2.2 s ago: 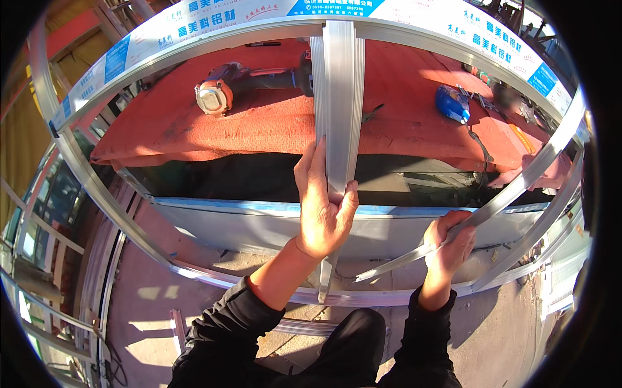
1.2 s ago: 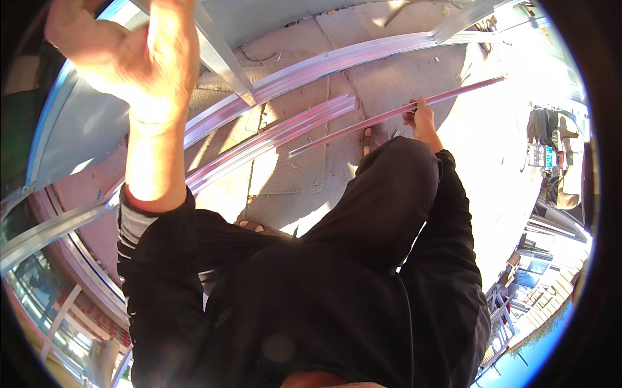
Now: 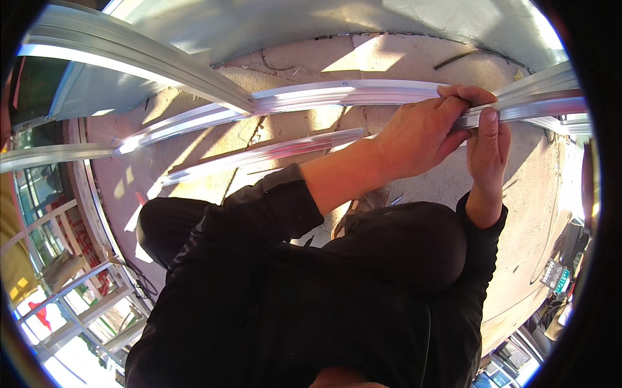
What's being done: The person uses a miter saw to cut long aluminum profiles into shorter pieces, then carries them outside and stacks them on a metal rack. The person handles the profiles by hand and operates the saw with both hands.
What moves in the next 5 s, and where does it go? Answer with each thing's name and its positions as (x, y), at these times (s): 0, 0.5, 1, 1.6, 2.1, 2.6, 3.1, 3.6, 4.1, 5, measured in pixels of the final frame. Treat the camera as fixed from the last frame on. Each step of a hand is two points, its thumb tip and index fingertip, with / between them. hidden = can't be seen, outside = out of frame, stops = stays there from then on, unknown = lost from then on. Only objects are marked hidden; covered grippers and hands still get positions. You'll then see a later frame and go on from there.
grooved aluminum bead strip: (520, 110) (398, 130) (379, 97) (377, 95) (396, 98) (406, 98) (415, 96) (419, 94) (423, 96) (405, 94)
left hand: (465, 142)/(463, 109) (391, 130)/(398, 108) (351, 101)/(351, 95) (345, 95)/(344, 91) (327, 97)/(326, 91) (348, 101)/(346, 86) (440, 105)/(438, 89) (444, 105)/(440, 91) (450, 105)/(443, 92) (431, 102)/(423, 89)
right hand: (490, 111)/(463, 84) (433, 151)/(434, 144) (414, 106)/(418, 98) (406, 93)/(411, 88) (456, 98)/(451, 108) (456, 101)/(449, 107) (454, 103)/(444, 110) (468, 104)/(457, 110) (467, 103)/(456, 110) (481, 106)/(473, 110)

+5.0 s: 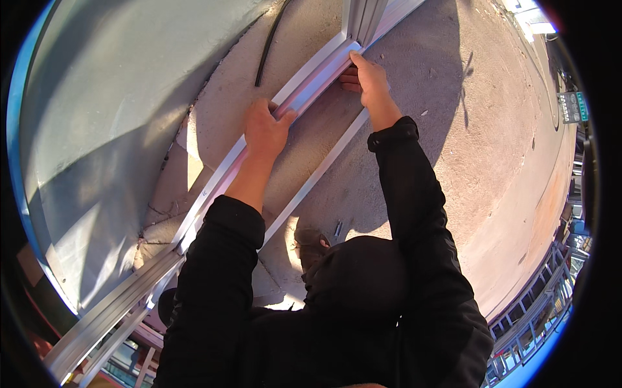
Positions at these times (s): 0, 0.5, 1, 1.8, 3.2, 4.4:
grooved aluminum bead strip: (260, 138) (250, 154) (235, 178) (223, 193) stops
left hand: (291, 116)/(274, 109) (254, 160)/(236, 154) (231, 191)/(217, 187) (194, 233)/(185, 226) (181, 237)/(181, 230) (213, 228)/(198, 211)
right hand: (352, 50)/(349, 61) (274, 131)/(269, 100) (244, 169)/(239, 144) (231, 187)/(223, 160) (224, 186)/(216, 159) (239, 177)/(225, 162)

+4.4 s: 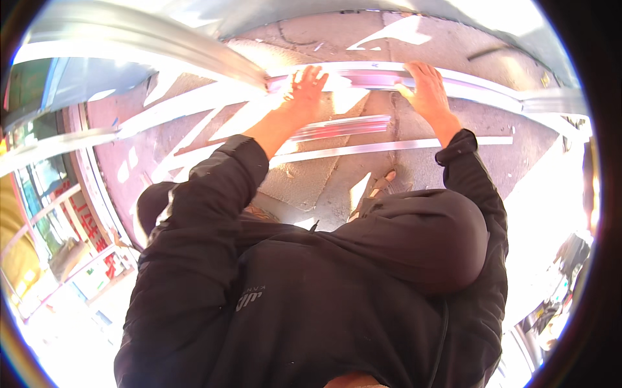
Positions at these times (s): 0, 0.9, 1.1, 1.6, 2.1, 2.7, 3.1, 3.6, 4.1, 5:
grooved aluminum bead strip: (374, 81) (375, 83) (376, 83) (398, 85) (409, 84) (410, 86) (397, 83) (403, 85) (386, 83) (378, 81)
left hand: (319, 98)/(325, 72) (341, 78)/(327, 63) (341, 73)/(328, 62) (316, 87)/(311, 70) (312, 87)/(311, 76) (320, 85)/(320, 76) (327, 84)/(321, 66) (381, 86)/(380, 70) (349, 86)/(345, 61) (284, 88)/(286, 76)
right hand: (401, 86)/(407, 66) (405, 80)/(422, 65) (405, 74)/(422, 64) (454, 79)/(452, 91) (462, 86)/(459, 97) (462, 88)/(456, 94) (455, 90)/(466, 92) (434, 88)/(447, 71) (367, 87)/(374, 64) (357, 84)/(368, 68)

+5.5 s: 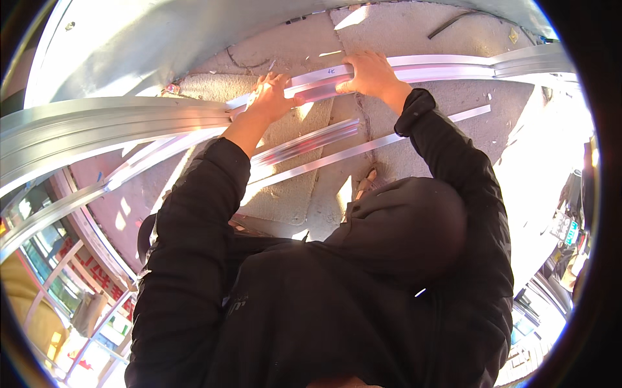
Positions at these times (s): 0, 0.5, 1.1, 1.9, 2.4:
grooved aluminum bead strip: (350, 83) (367, 79) (388, 66) (382, 76) (351, 84)
left hand: (303, 103)/(286, 78) (357, 85)/(340, 63) (420, 74)/(406, 50) (401, 118)/(406, 100) (293, 147)/(290, 135)
right hand: (341, 88)/(346, 62) (390, 73)/(406, 48) (430, 93)/(450, 69) (468, 85)/(480, 73) (361, 127)/(358, 116)

